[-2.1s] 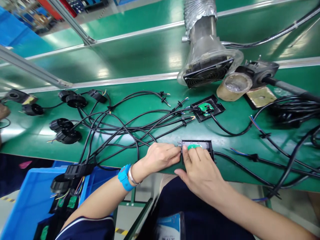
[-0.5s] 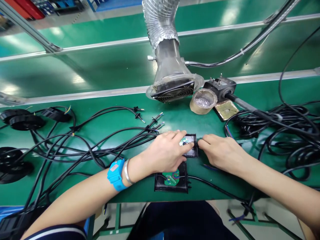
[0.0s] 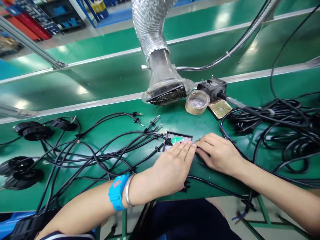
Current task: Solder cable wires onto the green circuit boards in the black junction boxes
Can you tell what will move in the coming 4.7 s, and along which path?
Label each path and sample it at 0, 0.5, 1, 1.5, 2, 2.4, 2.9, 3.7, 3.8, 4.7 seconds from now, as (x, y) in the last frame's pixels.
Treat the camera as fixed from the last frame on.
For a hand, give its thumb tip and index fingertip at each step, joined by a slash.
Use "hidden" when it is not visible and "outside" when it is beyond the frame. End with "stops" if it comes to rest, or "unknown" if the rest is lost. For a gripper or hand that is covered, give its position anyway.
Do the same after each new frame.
black junction box with green circuit board: (178, 143) (181, 144) (176, 147) (175, 146) (174, 147) (177, 148) (181, 147) (184, 148) (184, 148) (180, 145)
black cable with round connector: (125, 151) (111, 153) hidden hidden hidden hidden hidden hidden hidden hidden
left hand: (184, 170)/(194, 147) (169, 146)/(176, 138) (174, 146)/(169, 145) (170, 146)/(163, 145) (168, 147)/(174, 138) (172, 147)/(175, 145) (179, 153)/(175, 149) (172, 146)/(168, 148) (170, 146)/(168, 148) (166, 143)/(167, 149)
right hand: (197, 149)/(196, 146) (197, 144)/(194, 141) (172, 151)/(176, 148) (173, 153)/(176, 154) (176, 148)/(178, 149) (179, 148)/(183, 149) (180, 151)/(184, 153) (181, 149)/(179, 144) (181, 149)/(179, 145) (180, 149)/(182, 153)

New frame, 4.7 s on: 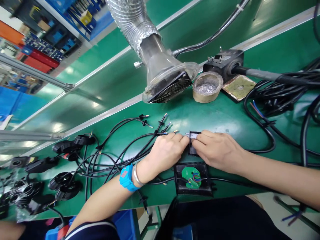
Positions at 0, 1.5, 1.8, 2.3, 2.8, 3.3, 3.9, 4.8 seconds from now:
black junction box with green circuit board: (197, 143) (200, 152) (198, 148) (198, 148) (199, 155) (208, 156) stops
coiled black cable bundle: (282, 90) (282, 90) (282, 90) (282, 90) (282, 90) (282, 90) (300, 86) outside
left hand: (180, 141)/(182, 146) (186, 147)/(187, 144) (187, 146)/(187, 145) (188, 148)/(186, 145) (188, 146)/(187, 144) (190, 152)/(189, 138) (209, 162)/(219, 156) outside
right hand: (197, 145)/(199, 148) (203, 159)/(200, 147) (199, 162)/(198, 141) (188, 163)/(191, 140) (199, 163)/(196, 141) (234, 187)/(229, 147) (319, 98)/(291, 93) outside

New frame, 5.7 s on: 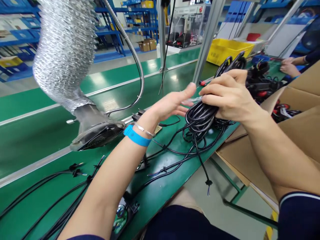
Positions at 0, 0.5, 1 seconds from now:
coiled black cable bundle: (213, 100) (195, 80) (193, 79)
left hand: (195, 92)/(194, 104) (179, 75)/(201, 84) (181, 78)/(200, 90)

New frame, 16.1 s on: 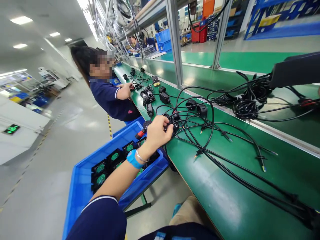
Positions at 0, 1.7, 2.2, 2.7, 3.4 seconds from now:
black junction box with green circuit board: hidden (272, 52) (224, 39) (246, 64) (232, 78)
black junction box with green circuit board: hidden hidden (217, 65) (257, 75) hidden
coiled black cable bundle: (250, 99) (250, 99) (250, 99) (275, 86) (265, 79)
black cable with round connector: (182, 127) (204, 91) (196, 88) (216, 102) (232, 108)
left hand: (171, 123)/(168, 121) (250, 13)/(259, 8) (213, 4)/outside (240, 40)/(235, 40) (245, 43)/(240, 41)

